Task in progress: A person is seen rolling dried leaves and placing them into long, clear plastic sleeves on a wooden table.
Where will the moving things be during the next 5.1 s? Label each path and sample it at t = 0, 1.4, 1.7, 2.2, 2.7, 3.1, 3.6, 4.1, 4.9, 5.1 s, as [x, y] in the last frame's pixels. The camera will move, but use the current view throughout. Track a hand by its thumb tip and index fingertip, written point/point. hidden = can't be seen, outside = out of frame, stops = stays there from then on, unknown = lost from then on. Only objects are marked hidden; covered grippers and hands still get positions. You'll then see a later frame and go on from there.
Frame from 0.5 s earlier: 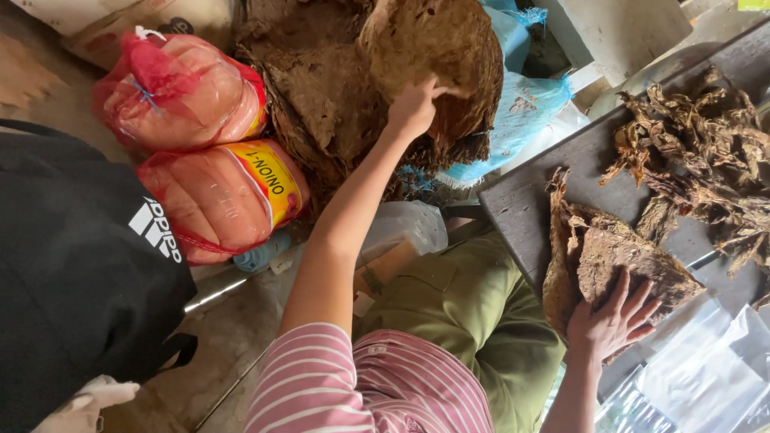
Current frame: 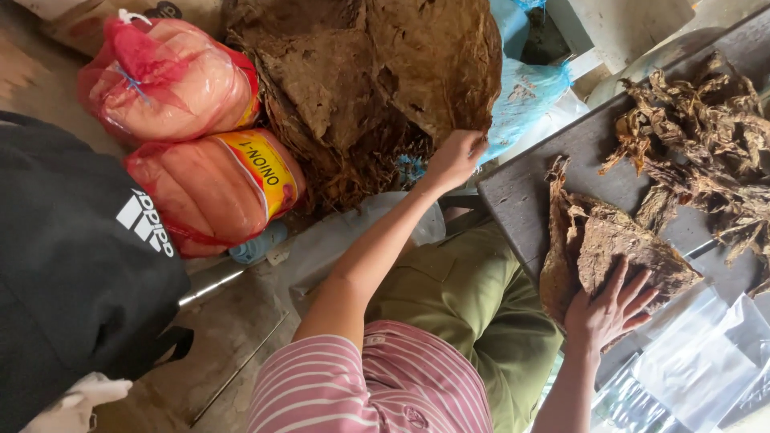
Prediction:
pliable dried brown wrapper leaf: [608, 255] [658, 294] [598, 260] [638, 293] [628, 283] [614, 290] [636, 284] [644, 289] [641, 288] [628, 287]
left hand: [488, 143]/[486, 151] [343, 139]/[307, 112] [493, 217]/[503, 201] [612, 283]/[618, 233] [601, 295]/[643, 293] [574, 280]/[632, 275] [604, 293]/[628, 265] [588, 321]/[623, 288] [569, 309]/[619, 301] [574, 282]/[604, 277]
right hand: [579, 297]/[628, 259] [658, 309]/[689, 292] [629, 310]/[666, 284] [563, 288]/[616, 267] [548, 291]/[584, 270] [623, 361]/[635, 336] [657, 327]/[657, 308] [672, 325]/[692, 310] [614, 318]/[630, 309] [601, 318]/[647, 302]

